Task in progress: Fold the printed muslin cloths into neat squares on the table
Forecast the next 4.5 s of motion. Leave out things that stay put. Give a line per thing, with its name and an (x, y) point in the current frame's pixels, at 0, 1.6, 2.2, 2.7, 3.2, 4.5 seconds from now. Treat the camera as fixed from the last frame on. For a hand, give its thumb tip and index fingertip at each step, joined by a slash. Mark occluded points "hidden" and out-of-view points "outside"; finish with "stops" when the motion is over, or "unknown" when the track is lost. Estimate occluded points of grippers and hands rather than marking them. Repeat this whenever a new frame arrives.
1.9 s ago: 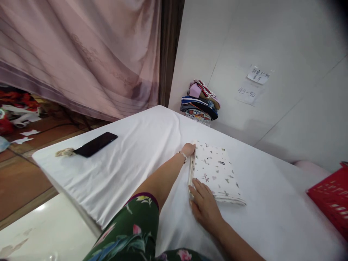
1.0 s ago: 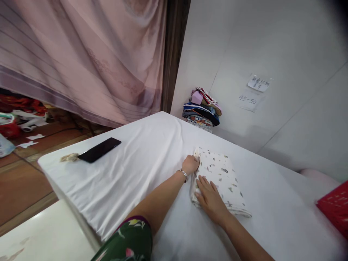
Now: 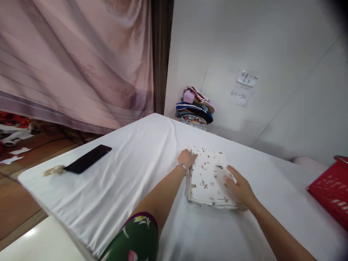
folded white printed muslin cloth: (212, 178) (237, 130) (221, 189) (221, 193) (213, 194) (211, 193)
right hand: (226, 177)/(225, 168) (270, 126)/(270, 119) (250, 229)/(243, 218) (230, 186)/(225, 184) (200, 160)/(202, 163) (199, 159)/(200, 162)

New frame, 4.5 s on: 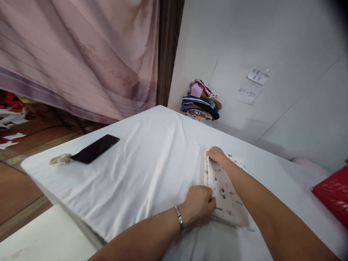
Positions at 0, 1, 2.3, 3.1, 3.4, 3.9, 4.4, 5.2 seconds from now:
folded white printed muslin cloth: (223, 188) (225, 189) (227, 192) (225, 187) (226, 189) (230, 189) (228, 190) (226, 190)
left hand: (212, 199)/(209, 203) (211, 193)/(205, 195) (208, 202)/(208, 206) (211, 190)/(206, 188) (217, 198)/(208, 186) (214, 194)/(207, 189) (207, 191)/(206, 192) (204, 189)/(204, 190)
right hand: (208, 154)/(209, 158) (208, 151)/(206, 146) (206, 154)/(205, 152) (209, 148)/(209, 147) (209, 152)/(206, 148) (215, 166)/(207, 165) (212, 164)/(207, 166) (206, 166)/(204, 156)

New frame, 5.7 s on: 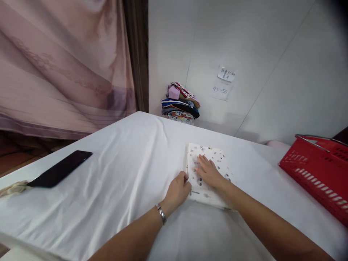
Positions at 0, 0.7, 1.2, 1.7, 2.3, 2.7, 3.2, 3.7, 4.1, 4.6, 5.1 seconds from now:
folded white printed muslin cloth: (208, 178) (210, 176) (211, 176) (209, 172) (211, 170) stops
left hand: (186, 184)/(187, 182) (206, 187)/(197, 169) (199, 163)/(192, 157) (190, 153)/(188, 155) (198, 159)/(194, 154) (200, 197)/(201, 179) (193, 191)/(201, 182) (192, 190)/(199, 185) (190, 196)/(198, 185) (194, 176)/(188, 178) (195, 177)/(190, 179)
right hand: (194, 168)/(195, 158) (210, 174)/(208, 165) (226, 167)/(229, 162) (221, 159)/(223, 153) (231, 180)/(231, 172) (235, 185)/(232, 176) (239, 198)/(229, 187) (239, 199)/(227, 190) (239, 201)/(227, 190) (234, 201)/(227, 190) (233, 200)/(226, 189)

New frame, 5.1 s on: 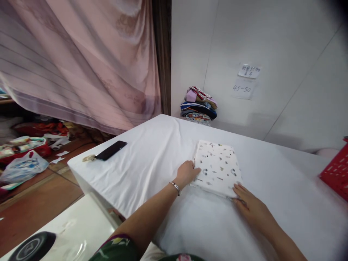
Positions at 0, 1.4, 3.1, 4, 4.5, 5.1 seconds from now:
left hand: (199, 170)/(194, 171) (200, 158)/(195, 162) (199, 143)/(197, 147) (209, 154)/(204, 147) stops
right hand: (236, 199)/(232, 188) (237, 199)/(232, 188) (236, 201)/(231, 188) (235, 195)/(231, 184) (217, 150)/(222, 146) (223, 159)/(227, 155)

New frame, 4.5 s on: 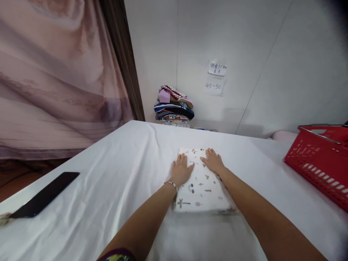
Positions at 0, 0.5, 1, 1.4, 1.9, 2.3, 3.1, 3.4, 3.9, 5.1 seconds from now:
folded white printed muslin cloth: (201, 181) (203, 180) (204, 180) (227, 184) (227, 179) (227, 178) (230, 180) (232, 181) (234, 180) (231, 182)
left hand: (193, 165)/(188, 156) (193, 164)/(188, 156) (193, 165)/(189, 158) (206, 190)/(205, 183) (191, 169)/(189, 170) (189, 170)/(188, 173) (195, 181)/(205, 175) (213, 198)/(210, 194) (223, 193)/(219, 179) (223, 166)/(214, 156)
right hand: (201, 158)/(205, 151) (209, 167)/(211, 160) (230, 196)/(228, 182) (254, 175)/(251, 169) (234, 212)/(227, 199) (238, 217)/(233, 204) (257, 220)/(240, 204) (271, 217)/(257, 202) (241, 214)/(238, 194) (239, 173)/(241, 166)

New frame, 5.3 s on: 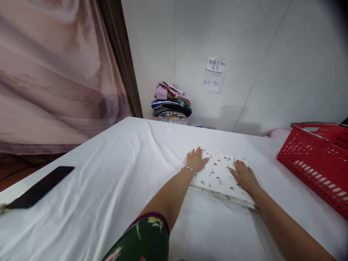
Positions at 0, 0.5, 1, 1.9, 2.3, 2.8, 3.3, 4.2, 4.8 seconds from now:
folded white printed muslin cloth: (222, 177) (223, 177) (219, 175) (193, 158) stops
left hand: (208, 159)/(203, 150) (199, 158)/(193, 156) (198, 162)/(190, 156) (186, 176)/(187, 169) (186, 170)/(188, 169) (187, 175)/(188, 171) (187, 170)/(188, 168) (175, 169)/(181, 167) (167, 172)/(175, 167)
right hand: (231, 170)/(233, 163) (245, 174)/(247, 168) (240, 181)/(247, 171) (215, 176)/(212, 172) (216, 172)/(211, 171) (215, 178)/(211, 172) (215, 174)/(212, 172) (222, 177)/(212, 173) (225, 179)/(214, 173)

